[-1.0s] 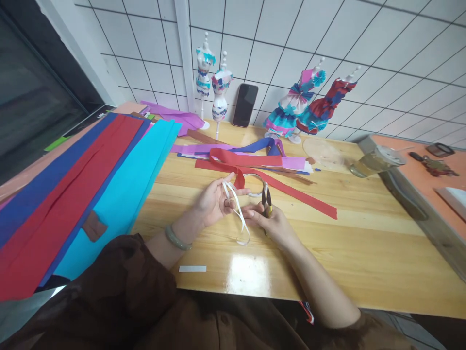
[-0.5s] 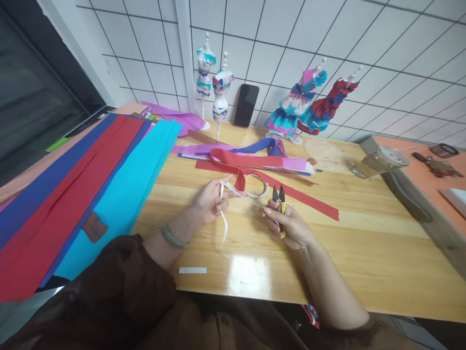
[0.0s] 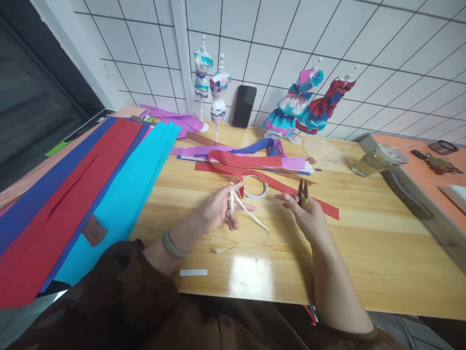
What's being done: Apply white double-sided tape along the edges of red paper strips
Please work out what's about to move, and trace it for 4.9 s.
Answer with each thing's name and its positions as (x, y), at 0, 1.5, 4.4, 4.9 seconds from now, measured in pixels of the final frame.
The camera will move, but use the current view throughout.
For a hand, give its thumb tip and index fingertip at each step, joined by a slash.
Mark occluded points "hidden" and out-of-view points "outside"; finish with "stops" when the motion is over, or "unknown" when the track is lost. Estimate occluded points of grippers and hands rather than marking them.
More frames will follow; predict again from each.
black and yellow thread snips: (303, 197) (292, 216) (288, 213) (280, 212)
length of white double-sided tape: (234, 199) (271, 234) (279, 242) (262, 228)
long red paper strip: (219, 157) (219, 158) (203, 159) (203, 159)
left hand: (232, 186)/(242, 185) (248, 201)/(249, 203) unknown
right hand: (282, 198)/(291, 206) (269, 240)/(288, 230) (271, 234)/(285, 227) (259, 225)/(274, 223)

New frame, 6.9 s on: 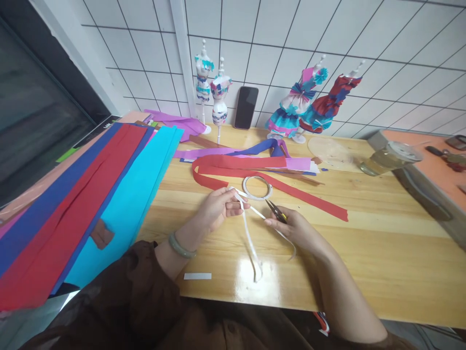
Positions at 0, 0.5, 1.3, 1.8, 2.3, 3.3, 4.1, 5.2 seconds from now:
black and yellow thread snips: (277, 213) (296, 204) (265, 222) (266, 225) (267, 224) (265, 220) (261, 216) (260, 214)
length of white double-sided tape: (244, 214) (246, 216) (253, 221) (255, 224) (257, 223) (259, 225) stops
left hand: (237, 191)/(238, 196) (241, 195)/(239, 198) (245, 194)/(243, 199) (249, 198)/(250, 203) (246, 196)/(252, 200) (250, 200)/(254, 201) stops
right hand: (265, 223)/(275, 225) (302, 195)/(283, 207) (266, 215)/(261, 233) (266, 214)/(259, 232) (263, 212)/(262, 229) (262, 210)/(268, 229) stops

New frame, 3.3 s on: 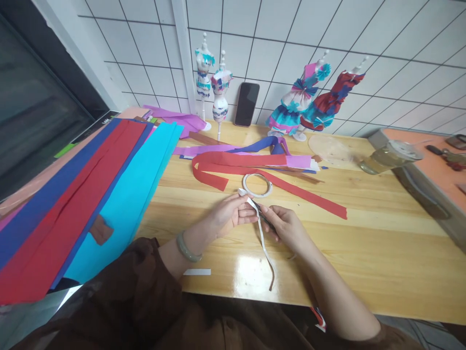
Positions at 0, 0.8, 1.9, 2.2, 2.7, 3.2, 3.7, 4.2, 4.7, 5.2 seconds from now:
black and yellow thread snips: (265, 217) (262, 213) (260, 211) (259, 209) (284, 202) (282, 207) (288, 201) (299, 196) (278, 211) (281, 213)
length of white double-sided tape: (259, 222) (260, 220) (261, 221) (262, 220) (261, 217) (260, 215) (249, 213) (245, 215) (265, 229) (267, 232)
long red paper strip: (205, 157) (205, 157) (205, 157) (205, 157) (205, 157) (205, 157) (208, 159) (214, 158) stops
left hand: (250, 197)/(255, 198) (249, 198)/(256, 198) (249, 198)/(254, 198) (249, 197)/(254, 197) (244, 193)/(253, 196) (247, 197)/(255, 199) (244, 199)/(247, 199) (246, 202)/(249, 205) (260, 216)/(260, 220) (257, 214)/(262, 227)
right hand: (262, 207)/(268, 225) (261, 208)/(268, 226) (260, 209)/(269, 226) (260, 207)/(268, 223) (273, 208)/(273, 213) (269, 219)/(271, 217) (282, 205)/(279, 218) (284, 202)/(285, 205) (264, 224)/(270, 222) (266, 229)/(273, 225)

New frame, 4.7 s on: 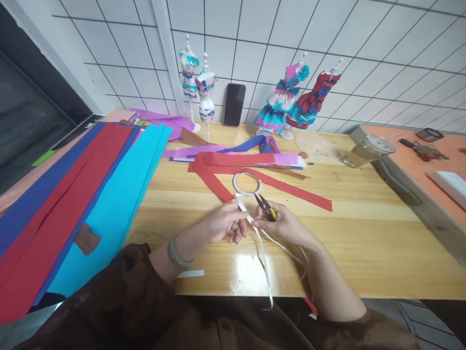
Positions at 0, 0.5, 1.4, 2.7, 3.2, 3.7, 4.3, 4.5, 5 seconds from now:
black and yellow thread snips: (267, 208) (269, 209) (263, 210) (264, 209) (273, 198) (256, 216) (255, 214) (254, 212) (258, 216)
length of white double-sided tape: (255, 227) (257, 229) (250, 222) (243, 216) (241, 216) (243, 218) (242, 219) (244, 217) (251, 213)
left hand: (249, 214)/(250, 218) (246, 212)/(252, 225) (240, 199)/(241, 203) (237, 196)/(236, 201) (235, 194)/(234, 200) (234, 193)/(233, 198) (236, 194)/(236, 202) (235, 193)/(237, 200) (239, 195)/(238, 201)
right hand: (253, 222)/(259, 219) (256, 226)/(262, 222) (251, 219)/(254, 219) (257, 214)/(257, 216) (267, 202)/(262, 206) (257, 221)/(246, 219) (255, 218)/(245, 208) (256, 217)/(245, 204) (256, 209)/(249, 215)

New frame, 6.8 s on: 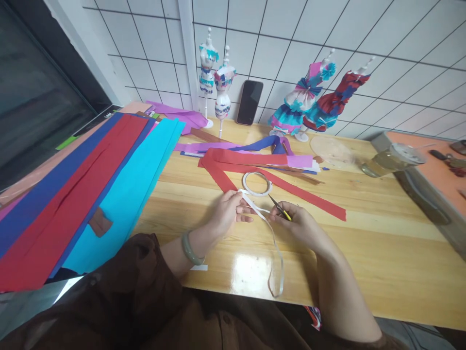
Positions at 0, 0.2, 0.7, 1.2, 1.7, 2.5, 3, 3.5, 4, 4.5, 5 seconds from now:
black and yellow thread snips: (281, 209) (282, 211) (301, 199) (272, 218) (272, 219) (271, 219) (271, 218) (272, 219) (272, 220) (268, 219) (266, 216)
left hand: (245, 192)/(244, 197) (245, 193)/(244, 196) (246, 193)/(244, 198) (246, 192)/(249, 197) (249, 193)/(252, 197) (250, 193)/(256, 198) (251, 194)/(261, 197) (248, 191)/(254, 198) (249, 191)/(256, 199) (248, 190)/(257, 198) (248, 192)/(260, 200)
right hand: (272, 215)/(273, 219) (273, 216)/(272, 220) (286, 204)/(284, 205) (273, 212)/(269, 230) (271, 211)/(267, 229) (270, 211)/(265, 228) (270, 211)/(265, 228) (273, 210)/(267, 228) (271, 211)/(267, 230) (266, 209)/(271, 230) (265, 206)/(270, 232)

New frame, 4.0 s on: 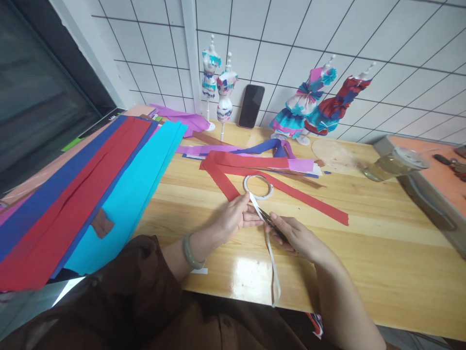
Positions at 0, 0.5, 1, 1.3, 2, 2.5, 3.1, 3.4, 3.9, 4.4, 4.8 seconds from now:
black and yellow thread snips: (272, 224) (269, 222) (267, 219) (267, 219) (265, 215) (265, 214) stops
left hand: (250, 194)/(257, 202) (249, 193)/(258, 202) (249, 195)/(261, 203) (250, 196)/(262, 204) (251, 196)/(262, 203) (251, 197)/(261, 198) (252, 196)/(260, 200) (252, 197)/(259, 201) (251, 196)/(260, 199) (254, 200)/(258, 197) (260, 210)/(260, 197)
right hand: (272, 214)/(268, 233) (267, 212)/(272, 234) (266, 210)/(271, 236) (266, 210)/(268, 235) (266, 210)/(272, 234) (266, 211)/(276, 234) (267, 210)/(274, 234) (266, 210)/(268, 233) (266, 211)/(268, 232) (267, 210)/(276, 232) (268, 211)/(278, 233)

